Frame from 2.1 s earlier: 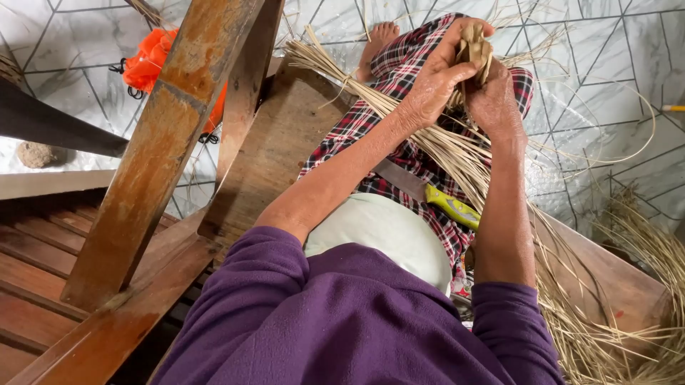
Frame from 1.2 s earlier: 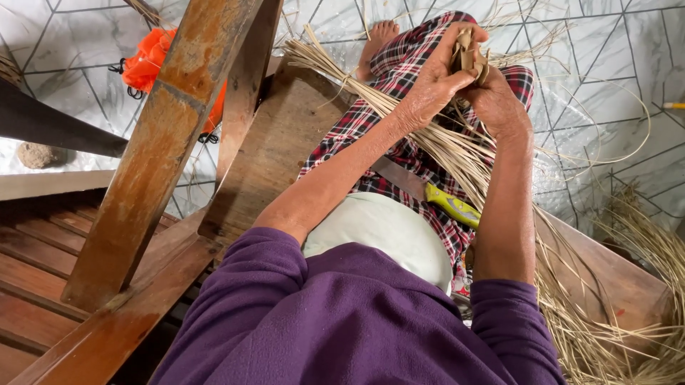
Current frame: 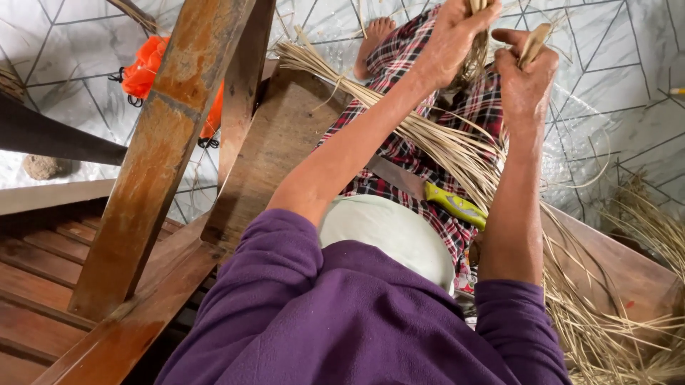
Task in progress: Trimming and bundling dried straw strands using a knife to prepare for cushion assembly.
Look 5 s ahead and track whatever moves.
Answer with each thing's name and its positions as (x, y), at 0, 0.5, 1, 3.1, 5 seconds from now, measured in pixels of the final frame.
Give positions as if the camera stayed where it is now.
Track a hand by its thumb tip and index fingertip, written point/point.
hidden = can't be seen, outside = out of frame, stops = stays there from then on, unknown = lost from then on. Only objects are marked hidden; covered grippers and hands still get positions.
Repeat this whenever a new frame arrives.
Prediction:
knife with yellow-green handle: (425, 190) (425, 190) (425, 190) (425, 190) (611, 325)
thick bunch of wide dried leaves: (474, 45) (473, 19) (496, 64) (492, 71) (492, 71)
dried leaf split into thin strands: (532, 48) (558, 86) (552, 114) (448, 77) (436, 81)
left hand: (500, 6)/(483, 20) (476, 38)/(477, 38) (495, 72)/(491, 67) (397, 77)/(386, 96) (396, 98)/(395, 117)
right hand: (501, 53)/(495, 35) (534, 69)/(519, 72) (555, 76)/(532, 85) (602, 205)/(613, 180) (666, 249)/(675, 270)

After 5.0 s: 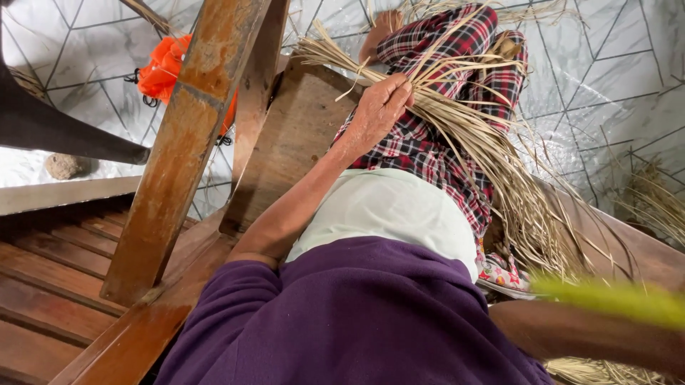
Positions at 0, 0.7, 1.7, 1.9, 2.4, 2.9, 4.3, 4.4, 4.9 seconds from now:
knife with yellow-green handle: (632, 302) (514, 98) (567, 100) (625, 88) (525, 63) (442, 9) outside outside outside
dried leaf split into thin strands: (449, 66) (455, 84) (447, 48) (449, 53) (450, 83) (436, 67) (494, 7) outside outside
left hand: (410, 84)/(409, 104) (426, 103)/(430, 126) (399, 69)/(407, 79) (404, 65)/(394, 85) (440, 92)/(426, 102) (431, 67)/(428, 69) outside outside outside
right hand: outside (542, 108)/(537, 87) (596, 99)/(597, 113) (584, 119)/(584, 125) (488, 67)/(467, 75) (430, 26)/(441, 38) outside outside outside

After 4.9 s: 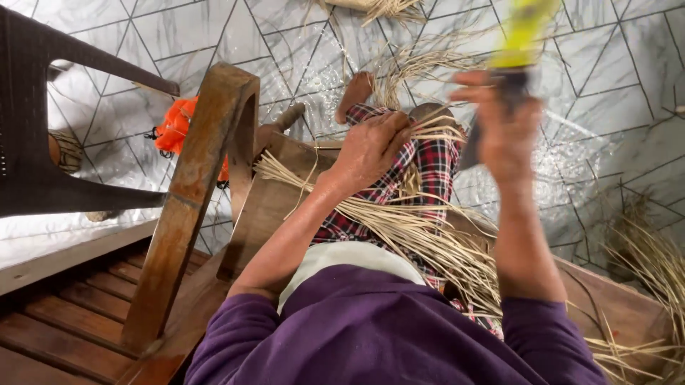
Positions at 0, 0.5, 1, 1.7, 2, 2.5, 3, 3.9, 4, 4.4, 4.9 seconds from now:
knife with yellow-green handle: (510, 73) (410, 115) (503, 71) (591, 85) (577, 85) (485, 97) (447, 117) (566, 78) (579, 80) (628, 121) (419, 147)
dried leaf split into thin strands: (433, 128) (409, 164) (428, 173) (371, 153) (411, 180) (407, 178) (438, 169) (418, 175) (417, 175) (386, 166) (409, 174)
left hand: (410, 126)/(407, 134) (407, 151)/(402, 162) (414, 183)/(391, 200) (324, 159)/(322, 173) (364, 185)/(359, 186) (482, 175)/(480, 170) (443, 158)/(440, 160) (378, 198)/(362, 217) (369, 204)/(355, 222) (346, 183)/(337, 205) (404, 172)/(402, 178)
right hand: (473, 88)/(448, 97) (401, 122)/(418, 126) (497, 80)/(511, 92) (569, 84)/(553, 116) (554, 93)/(558, 127) (488, 112)/(499, 141) (440, 123)/(459, 149) (542, 81)/(553, 96) (556, 80)/(567, 96) (667, 95)/(650, 84) (404, 151)/(416, 167)

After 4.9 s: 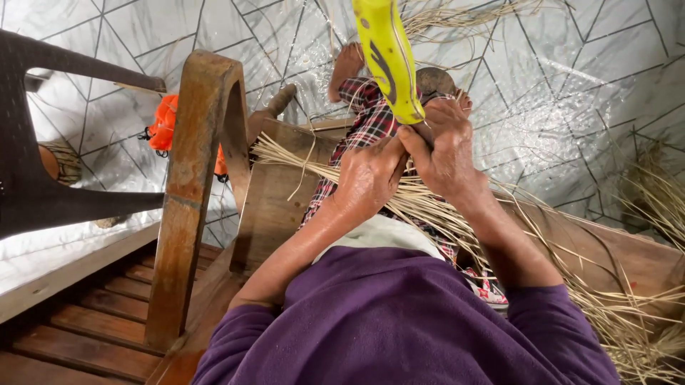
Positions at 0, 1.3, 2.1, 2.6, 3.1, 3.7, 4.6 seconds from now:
knife with yellow-green handle: (414, 120) (606, 66) (550, 103) (523, 121) (430, 113) (398, 126) (577, 81)
dried leaf split into thin strands: (407, 150) (426, 140) (403, 149) (422, 129) (419, 146) (398, 143) (396, 163)
left hand: (402, 148)/(400, 154) (409, 140)/(400, 159) (364, 168)/(361, 171) (393, 141)/(382, 160) (421, 151)/(411, 157) (399, 153)/(391, 163) (339, 180)/(325, 199)
right hand: (398, 126)/(414, 141) (584, 68)/(558, 45) unknown

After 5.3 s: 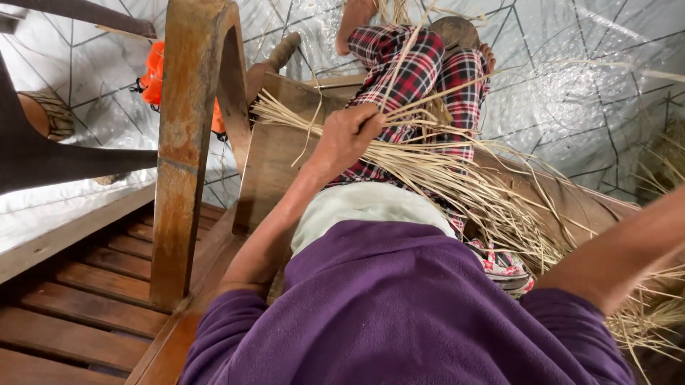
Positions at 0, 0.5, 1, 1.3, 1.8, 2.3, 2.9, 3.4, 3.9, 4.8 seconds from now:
knife with yellow-green handle: (525, 74) (434, 101) (444, 110) (484, 77) (663, 53) (566, 80) (417, 120) (470, 86) (651, 45) (431, 87)
dried leaf split into thin strands: (433, 98) (424, 126) (432, 125) (442, 122) (431, 159) (423, 114) (411, 135) (435, 133) (393, 150) (415, 149)
left hand: (384, 119)/(373, 133) (417, 130)/(405, 144) (433, 131)/(423, 149) (429, 148)/(408, 165) (374, 181)/(349, 193) (371, 139)/(359, 157) (412, 145)/(400, 154) (424, 158)/(407, 175) (321, 179)/(311, 197) (429, 126)/(432, 137)

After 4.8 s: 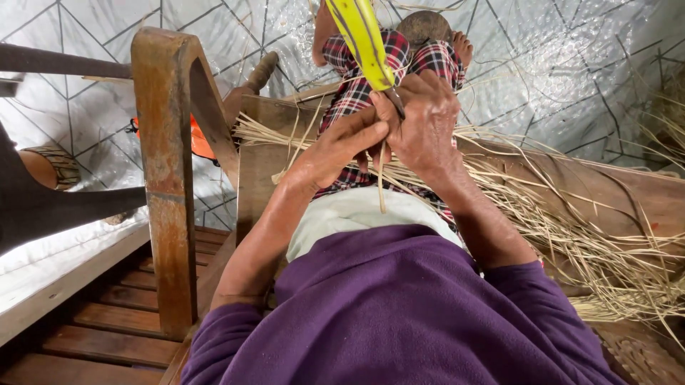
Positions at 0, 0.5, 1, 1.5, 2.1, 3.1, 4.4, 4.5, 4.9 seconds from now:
knife with yellow-green handle: (386, 88) (408, 66) (403, 66) (377, 74) (397, 85) (616, 55) (493, 26) (511, 22) hidden
dried leaf split into thin strands: (380, 150) (372, 124) (357, 110) (357, 95) (378, 122) (388, 109) (392, 137) (385, 142) (362, 136)
left hand: (385, 126)/(394, 136) (358, 144)/(370, 149) (393, 160)/(365, 102) (352, 101)/(354, 91) (377, 124)/(364, 147) (344, 128)/(333, 147) (358, 173)/(347, 198) (343, 180)/(333, 204) (296, 166)/(298, 188)
right hand: (375, 94)/(391, 106) (398, 67)/(411, 81) (396, 67)/(407, 91) (368, 78)/(380, 85) (381, 83)/(403, 86) (621, 14)/(617, 15) (480, 15)/(495, 27) (500, 11)/(520, 10) outside/(600, 15)

